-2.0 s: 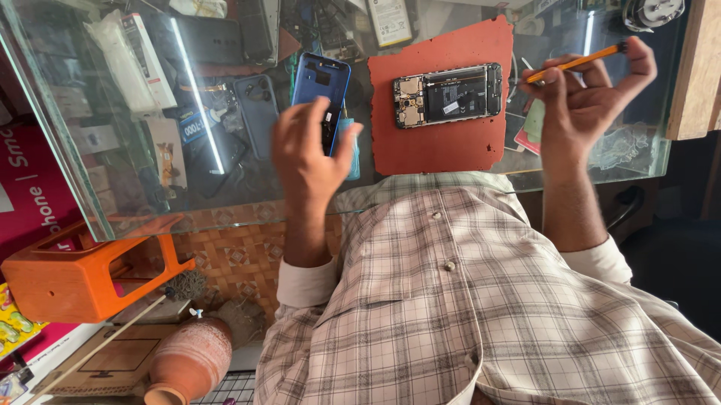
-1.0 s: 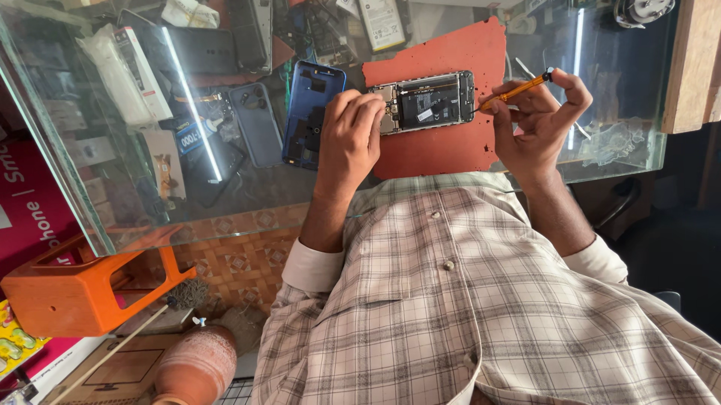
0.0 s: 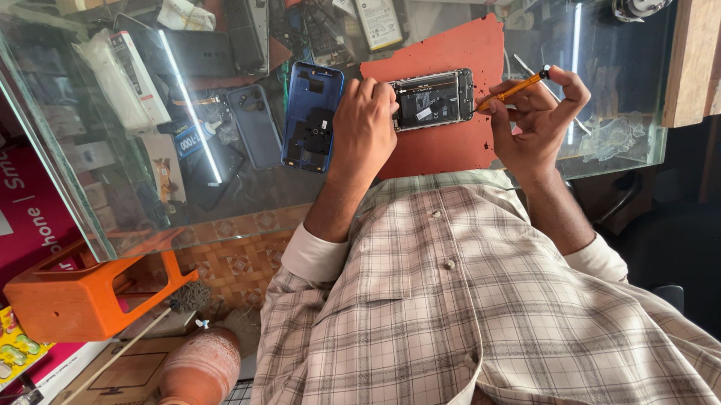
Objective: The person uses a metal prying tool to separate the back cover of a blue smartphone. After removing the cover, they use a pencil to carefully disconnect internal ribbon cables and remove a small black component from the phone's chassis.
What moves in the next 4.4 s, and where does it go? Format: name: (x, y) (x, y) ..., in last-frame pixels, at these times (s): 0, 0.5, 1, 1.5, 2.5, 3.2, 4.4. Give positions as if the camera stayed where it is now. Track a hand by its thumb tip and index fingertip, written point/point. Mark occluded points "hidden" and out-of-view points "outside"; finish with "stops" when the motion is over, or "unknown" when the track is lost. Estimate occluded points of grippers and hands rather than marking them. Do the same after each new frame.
orange precision screwdriver: (513, 89) (509, 91) (506, 96) (495, 105) (482, 118) (479, 112) (478, 110)
left hand: (393, 102)/(388, 103) (380, 108)/(382, 93) (422, 123)/(422, 99) (445, 125)/(437, 99) stops
right hand: (497, 100)/(549, 77) (493, 102)/(543, 78) (492, 105)/(536, 83) (480, 114)/(519, 93) (479, 119)/(491, 111) (464, 111)/(489, 99) (462, 112)/(492, 96)

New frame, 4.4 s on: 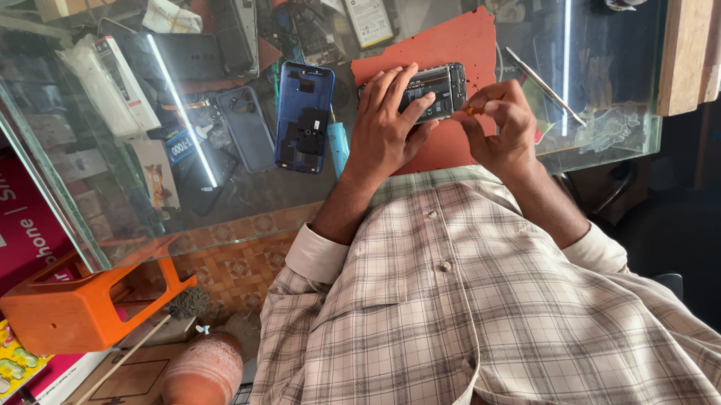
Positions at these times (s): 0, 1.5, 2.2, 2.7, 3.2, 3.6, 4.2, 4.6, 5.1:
orange precision screwdriver: (471, 110) (530, 84) (614, 37) (504, 100) (493, 105) (477, 111) (475, 110) (484, 100) (443, 155)
left hand: (438, 123)/(428, 97) (456, 123)/(450, 115) (403, 110)/(400, 110) (304, 124)/(298, 119) (315, 126)/(316, 110) (429, 129)/(416, 101) (429, 123)/(423, 99) stops
right hand: (455, 113)/(484, 97) (511, 100)/(555, 61) (609, 57)/(613, 50) (497, 103)/(541, 82) (483, 110)/(517, 94) (463, 107)/(488, 92) (473, 116)/(492, 101) (471, 111)/(501, 95) (467, 130)/(466, 108)

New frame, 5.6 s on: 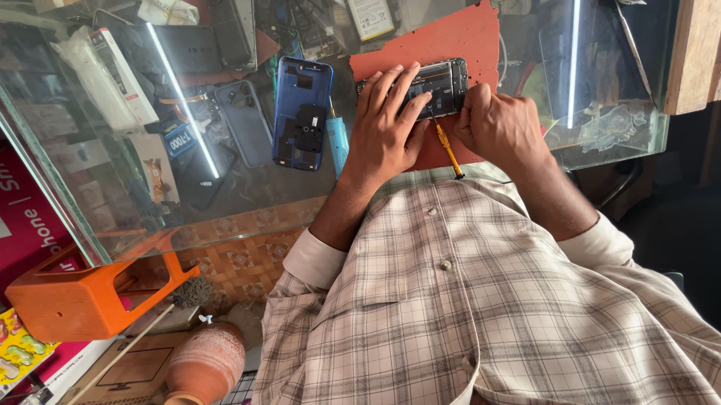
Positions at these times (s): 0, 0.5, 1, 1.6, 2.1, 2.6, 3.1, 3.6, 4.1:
orange precision screwdriver: (447, 146) (447, 146) (429, 149) (518, 110) (514, 86) (489, 85) (479, 87) (483, 87) (487, 84)
left hand: (427, 120)/(426, 94) (417, 133)/(422, 114) (307, 105)/(301, 84) (427, 128)/(408, 82) (425, 125)/(417, 85) stops
right hand: (460, 106)/(477, 103) (431, 128)/(438, 128) (440, 150)/(459, 143) (522, 94)/(523, 84) (501, 81)/(545, 69) (483, 82)/(516, 69) (479, 90)/(502, 68) (483, 84)/(506, 66) (473, 91)/(512, 67)

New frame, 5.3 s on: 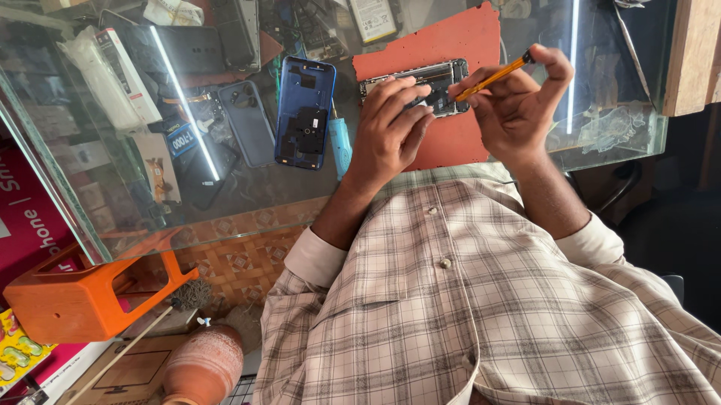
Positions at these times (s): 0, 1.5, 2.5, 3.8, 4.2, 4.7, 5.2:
orange precision screwdriver: (491, 79) (481, 78) (487, 67) (487, 67) (499, 66) (500, 61) (484, 72)
left hand: (432, 118)/(427, 110) (306, 103)/(301, 97) (429, 135)/(415, 97) (429, 133)/(415, 97) (447, 112)/(436, 91) (376, 93)/(372, 88) (307, 106)/(296, 96)
right hand: (475, 92)/(531, 53) (474, 83)/(504, 69) (468, 78)/(504, 53) (463, 78)/(506, 44) (481, 77)/(537, 38) (486, 73)/(534, 39) (466, 81)/(493, 57)

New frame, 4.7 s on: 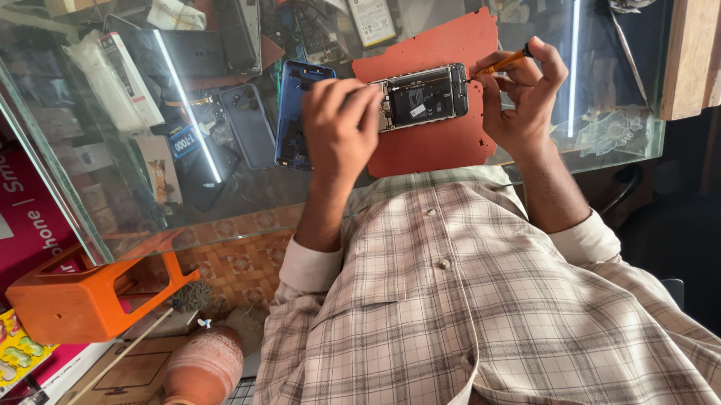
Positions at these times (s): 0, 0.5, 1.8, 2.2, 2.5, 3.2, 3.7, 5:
orange precision screwdriver: (500, 64) (485, 75) (494, 62) (488, 66) (493, 62) (496, 66) (492, 66) (481, 57)
left hand: (378, 95)/(374, 90) (309, 108)/(298, 98) (422, 127)/(405, 101) (422, 127)/(405, 101) (422, 127)/(405, 101) (419, 120)/(410, 113) (413, 117)/(408, 113) (425, 133)/(407, 84)
right hand: (486, 76)/(534, 43) (467, 84)/(493, 60) (478, 73)/(514, 41) (480, 75)/(512, 45) (476, 74)/(516, 41) (471, 85)/(533, 39) (472, 82)/(530, 44) (476, 65)/(497, 41)

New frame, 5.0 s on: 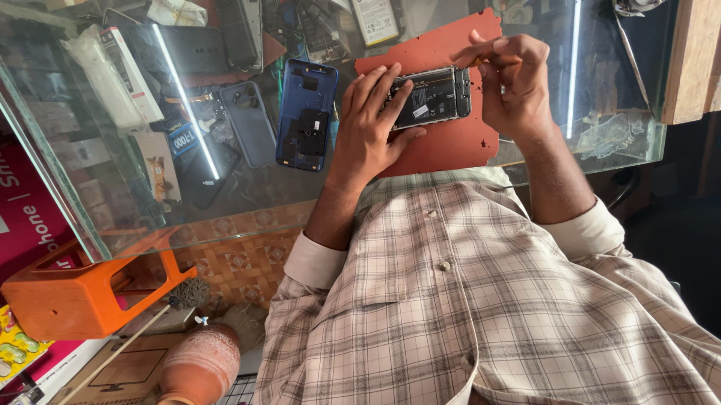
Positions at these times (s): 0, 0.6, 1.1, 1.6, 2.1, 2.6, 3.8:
orange precision screwdriver: (484, 56) (489, 50) (490, 53) (485, 56) (504, 54) (504, 57) (476, 69)
left hand: (427, 132)/(409, 83) (424, 131)/(410, 86) (424, 130)/(410, 85) (425, 131)/(411, 86) (426, 130)/(406, 87) (399, 112)/(390, 104) (383, 117)/(360, 87)
right hand: (479, 64)/(502, 40) (479, 62)/(513, 36) (476, 65)/(519, 39) (484, 63)/(515, 35) (485, 67)/(535, 35) (480, 73)/(536, 40) (460, 68)/(470, 54)

